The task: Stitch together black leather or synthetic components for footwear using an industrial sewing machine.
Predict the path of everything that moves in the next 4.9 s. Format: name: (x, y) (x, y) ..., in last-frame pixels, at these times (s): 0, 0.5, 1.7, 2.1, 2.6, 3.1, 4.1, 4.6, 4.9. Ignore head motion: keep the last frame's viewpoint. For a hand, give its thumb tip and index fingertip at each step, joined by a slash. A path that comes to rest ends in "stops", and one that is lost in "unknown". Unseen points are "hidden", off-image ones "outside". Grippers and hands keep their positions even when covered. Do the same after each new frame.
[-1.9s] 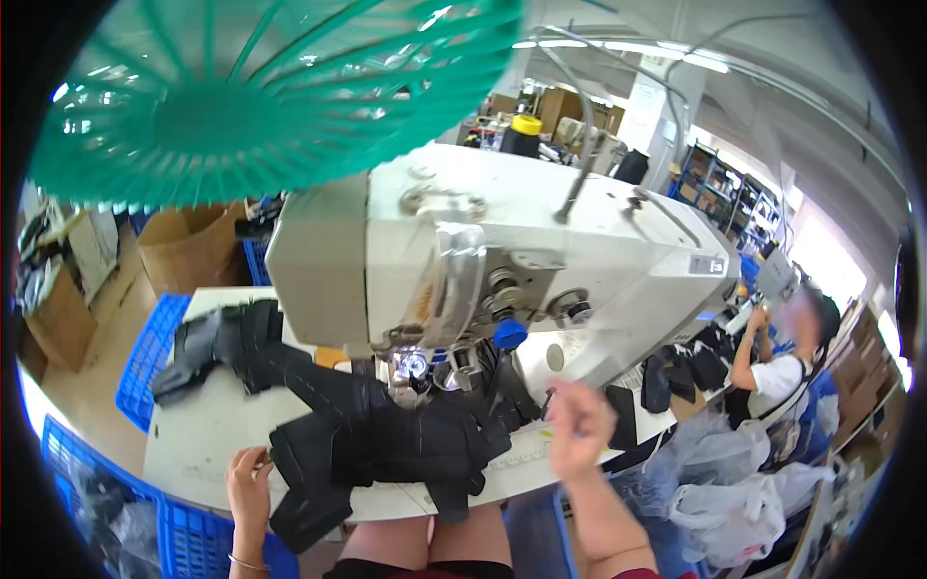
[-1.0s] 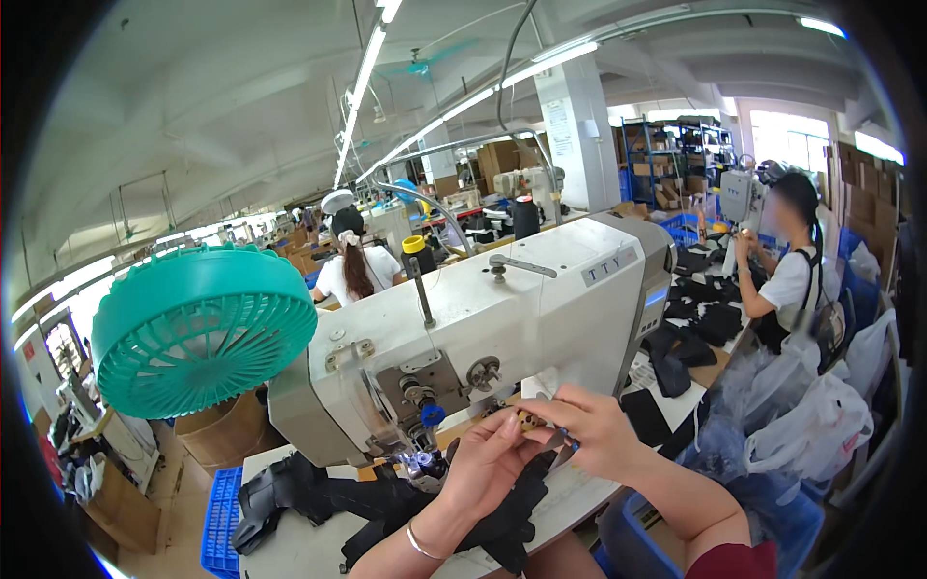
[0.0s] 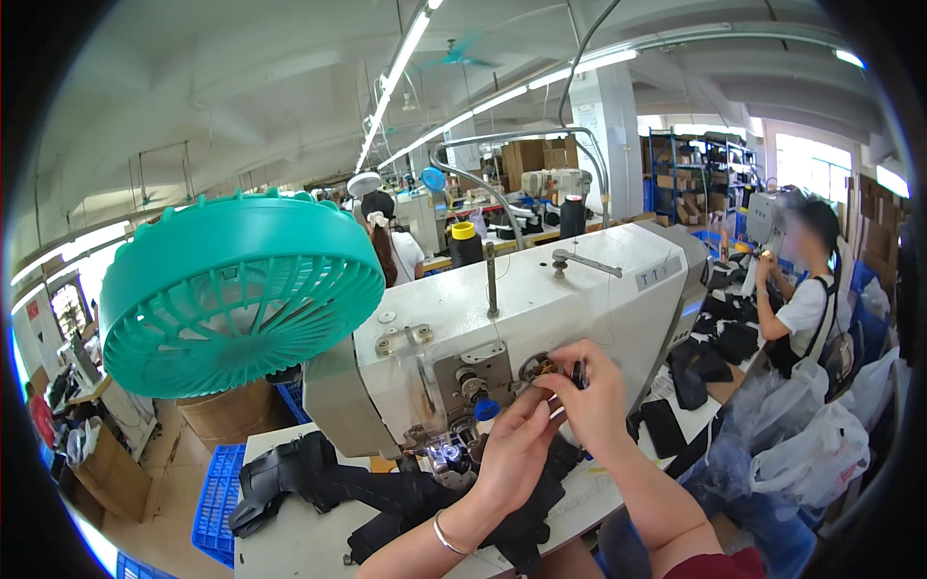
blue-handled thread snips: (578, 376) hidden (589, 386) (566, 422) (587, 369) (551, 419) (619, 210) (605, 404) (568, 379)
silver bobbin with black thread: hidden hidden (548, 471) (522, 460) (488, 448) (484, 446) (556, 463) (571, 470) (568, 475)
left hand: (544, 401)/(562, 382) (568, 453)/(572, 438) (539, 475)/(543, 460) (508, 463)/(523, 449) (471, 454)/(488, 442) (467, 451)/(484, 440) (539, 473)/(550, 454) (562, 473)/(558, 461) (554, 476)/(554, 473)
right hand: (550, 379)/(556, 354) (597, 377)/(598, 372) (562, 388)/(566, 375) (559, 404)/(555, 384) (574, 382)/(567, 372) (552, 401)/(543, 396) (590, 239)/(592, 259) (581, 418)/(589, 390) (568, 394)/(574, 374)

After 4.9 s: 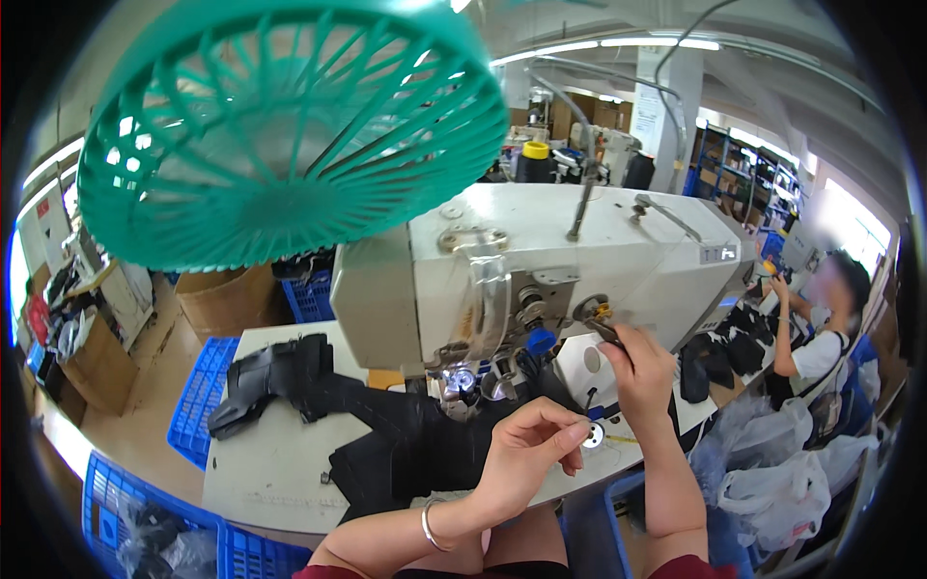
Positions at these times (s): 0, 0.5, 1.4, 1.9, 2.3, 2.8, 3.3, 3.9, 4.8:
blue-handled thread snips: (607, 333) (551, 455) (494, 486) (511, 473) (531, 472) (506, 468) (506, 391) (513, 405) (567, 425)
silver bobbin with black thread: (591, 433) (532, 466) (452, 499) (470, 485) (465, 483) (466, 476) hidden hidden hidden
small metal bobbin case: (326, 476) (326, 476) (434, 485) (470, 484) (468, 481) (468, 475) hidden hidden hidden
left hand: (577, 431)/(578, 427) (440, 478)/(439, 475) (428, 493)/(423, 486) (466, 496)/(463, 479) (456, 483)/(464, 472) (457, 478)/(462, 467) (503, 436)/(511, 431) (503, 436)/(512, 435) (421, 511)/(429, 508)
right hand: (602, 348)/(615, 328) (536, 456)/(542, 452) (455, 506)/(458, 498) (472, 492)/(485, 491) (490, 473)/(497, 479) (473, 468)/(478, 472) (493, 380)/(491, 372) (510, 383)/(481, 380) (561, 433)/(562, 417)

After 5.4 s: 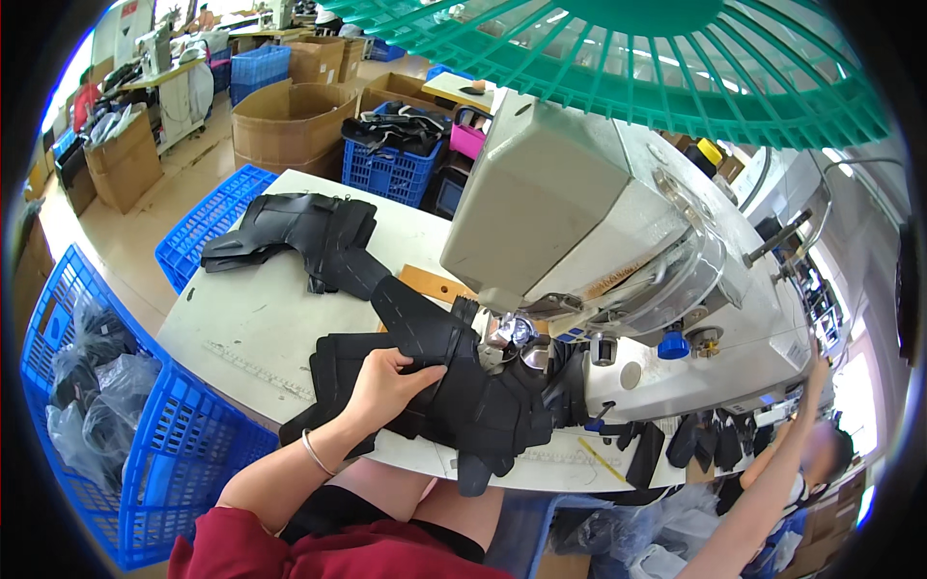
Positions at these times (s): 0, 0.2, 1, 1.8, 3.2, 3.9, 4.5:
blue-handled thread snips: hidden hidden hidden (545, 428) (478, 402) stops
black zippered boot upper: (463, 379) (458, 378) (470, 383) (450, 387) (440, 389) stops
left hand: (439, 373)/(436, 376) (442, 372)/(439, 372) (454, 390)/(455, 387) (436, 402)/(439, 393) (440, 399)/(447, 388) stops
right hand: (815, 346)/(810, 347) (795, 399)/(797, 393) (815, 366)/(813, 364) (560, 401)/(545, 384) (477, 412)/(489, 399) (485, 415)/(497, 400) (484, 416)/(497, 399)

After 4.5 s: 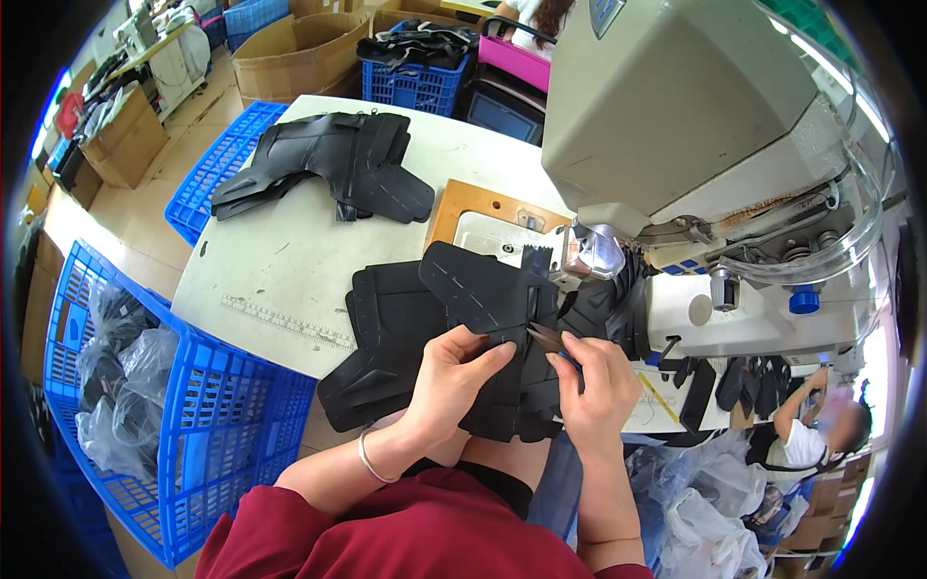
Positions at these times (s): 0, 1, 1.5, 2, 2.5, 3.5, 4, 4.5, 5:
blue-handled thread snips: (555, 343) (548, 351) (556, 356) (638, 380) (661, 394) stops
black zippered boot upper: (517, 333) (515, 338) (520, 340) (518, 343) (546, 385) (572, 376) (568, 332) (571, 323) (568, 324)
left hand: (509, 344)/(514, 331) (505, 350)/(514, 342) (510, 356)/(519, 348) (501, 358)/(498, 345) (511, 390)/(529, 382) (556, 373)/(553, 367) (576, 308)/(575, 304) (573, 294)/(574, 285) (567, 293)/(567, 285)
right hand: (553, 355)/(571, 337) (549, 361)/(564, 346) (552, 367)/(567, 352) (626, 387)/(638, 374) (598, 397)/(612, 384) (611, 352)/(632, 360) (600, 265)/(599, 256) (844, 375)/(849, 370) (851, 354)/(849, 348)

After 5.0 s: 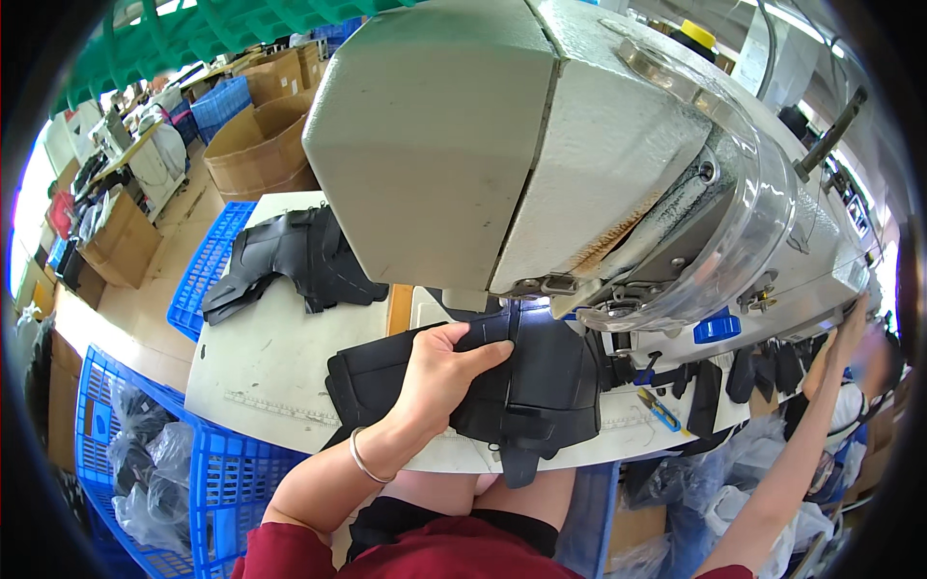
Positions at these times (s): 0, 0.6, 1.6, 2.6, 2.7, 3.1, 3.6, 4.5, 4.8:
left hand: (507, 347)/(509, 339) (507, 350)/(509, 339) (500, 344)/(508, 340) (452, 339)/(454, 328) (446, 335)/(457, 313) (477, 346)/(500, 332) stops
right hand: (862, 299)/(859, 292) (855, 309)/(853, 302) (554, 388)/(516, 370) (515, 395)/(527, 372) (515, 396)/(529, 374) (519, 407)/(540, 380) (511, 412)/(524, 396) (515, 412)/(536, 385) (517, 405)/(532, 390)

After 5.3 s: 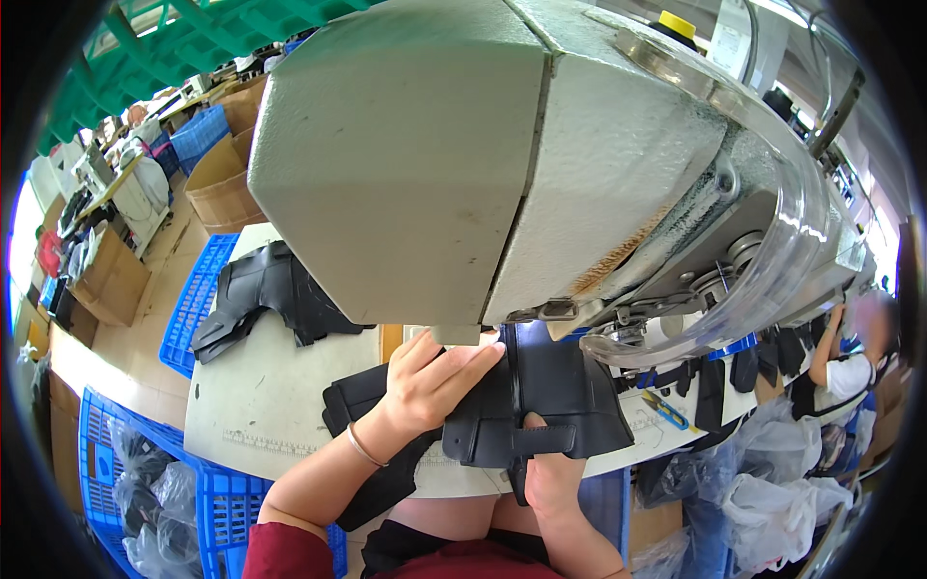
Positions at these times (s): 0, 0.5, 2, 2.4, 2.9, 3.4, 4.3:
black zippered boot upper: (521, 391) (520, 386) (521, 386) (520, 382) (521, 377) (519, 370) (519, 368)
left hand: (474, 373)/(494, 343) (474, 369)/(494, 339) (478, 376)/(495, 361) (482, 369)/(494, 356) (481, 368)/(496, 346) (468, 365)/(492, 339) (473, 385)/(491, 366)
right hand: (521, 425)/(538, 393) (520, 420)/(534, 398) (529, 414)/(529, 401) (526, 408)/(529, 395) (528, 399)/(531, 385) (522, 386)/(528, 375) (524, 390)/(524, 384)

